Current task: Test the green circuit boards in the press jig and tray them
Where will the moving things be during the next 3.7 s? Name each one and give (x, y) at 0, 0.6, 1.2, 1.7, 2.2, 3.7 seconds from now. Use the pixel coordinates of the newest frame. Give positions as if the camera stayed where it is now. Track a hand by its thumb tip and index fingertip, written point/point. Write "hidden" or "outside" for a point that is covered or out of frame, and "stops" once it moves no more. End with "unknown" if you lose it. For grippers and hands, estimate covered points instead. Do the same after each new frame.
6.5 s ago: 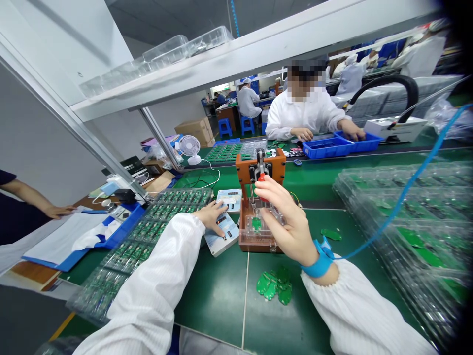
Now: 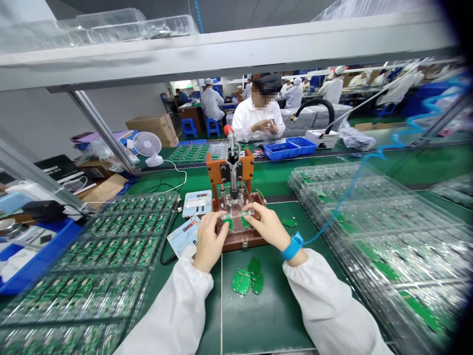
green oval circuit board: (228, 224) (253, 251) (319, 183) (317, 176) (312, 176) (312, 176)
green oval circuit board: (246, 221) (264, 258) (323, 187) (319, 177) (307, 179) (307, 179)
left hand: (225, 222)/(226, 215) (250, 250)/(248, 248) (253, 252)/(258, 252) (255, 257)/(262, 257) (256, 258)/(263, 260) (234, 291)/(243, 282)
right hand: (244, 216)/(241, 213) (262, 253)/(262, 251) (314, 181)/(314, 180) (314, 171)/(316, 171) (315, 160)/(320, 159) (253, 273)/(254, 266)

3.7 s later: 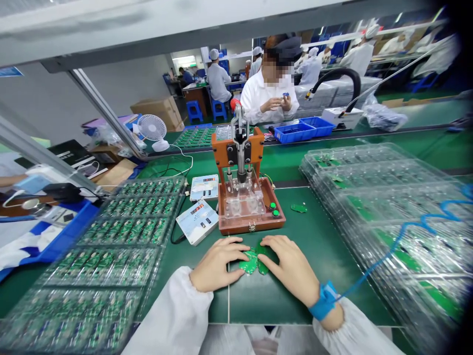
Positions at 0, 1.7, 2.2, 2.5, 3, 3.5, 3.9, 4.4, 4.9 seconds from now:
red-knobbed press lever: (235, 104) (234, 101) (236, 118) (237, 131) (240, 158) (243, 159) stops
green oval circuit board: (249, 264) (235, 208) stops
green oval circuit board: (262, 258) (252, 206) stops
left hand: (241, 270)/(250, 262) (267, 251)/(266, 241) unknown
right hand: (260, 255)/(261, 248) (224, 69)/(222, 97) unknown

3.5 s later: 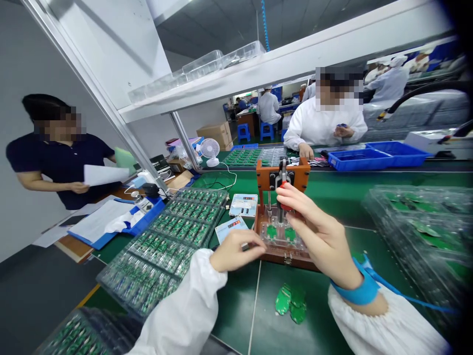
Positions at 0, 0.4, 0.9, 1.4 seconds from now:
left hand: (266, 247)/(266, 251) (244, 236)/(249, 208) (245, 241)/(249, 211) (238, 240)/(242, 210)

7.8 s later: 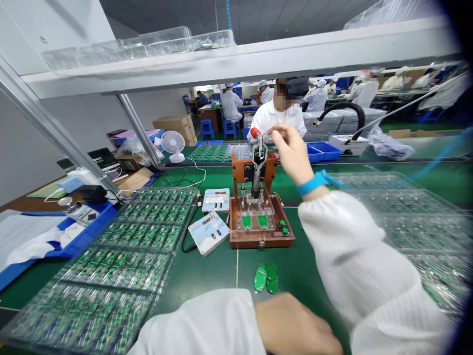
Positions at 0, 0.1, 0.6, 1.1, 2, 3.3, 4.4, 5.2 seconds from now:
green oval circuit board: (247, 222) (247, 222) (247, 222) (263, 245) (366, 201) (353, 202) hidden hidden
green oval circuit board: (263, 221) (263, 221) (264, 219) (271, 248) (370, 199) (362, 206) hidden hidden
green oval circuit board: (260, 279) (260, 279) (260, 279) (260, 279) (260, 279) (262, 278) (246, 221) (248, 219)
green oval circuit board: (271, 272) (271, 272) (271, 272) (271, 272) (271, 272) (272, 273) (264, 222) (264, 220)
right hand: (271, 135)/(269, 134) (282, 163)/(281, 158) (263, 216)/(260, 212) (270, 246)/(269, 243) (363, 193)/(366, 195) (276, 279)/(273, 268) (266, 225)/(260, 217) (266, 225)/(260, 219)

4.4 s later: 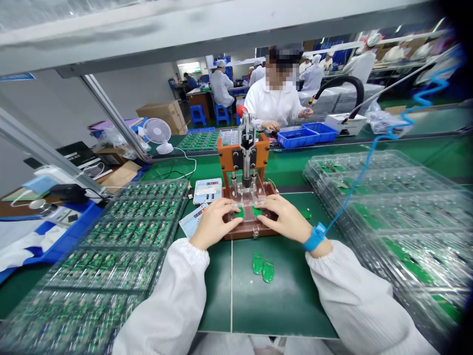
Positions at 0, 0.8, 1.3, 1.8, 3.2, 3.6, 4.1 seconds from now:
red-knobbed press lever: (241, 111) (241, 111) (241, 111) (243, 113) (251, 168) stops
left hand: (240, 218)/(240, 213) (241, 216)/(242, 214) (263, 239)/(265, 240) (269, 250)/(271, 250) (257, 245)/(256, 249) (210, 223)/(211, 197) (212, 227)/(213, 197)
right hand: (259, 215)/(253, 207) (259, 215)/(253, 209) (267, 208)/(260, 204) (249, 92)/(244, 98) (255, 192)/(245, 174) stops

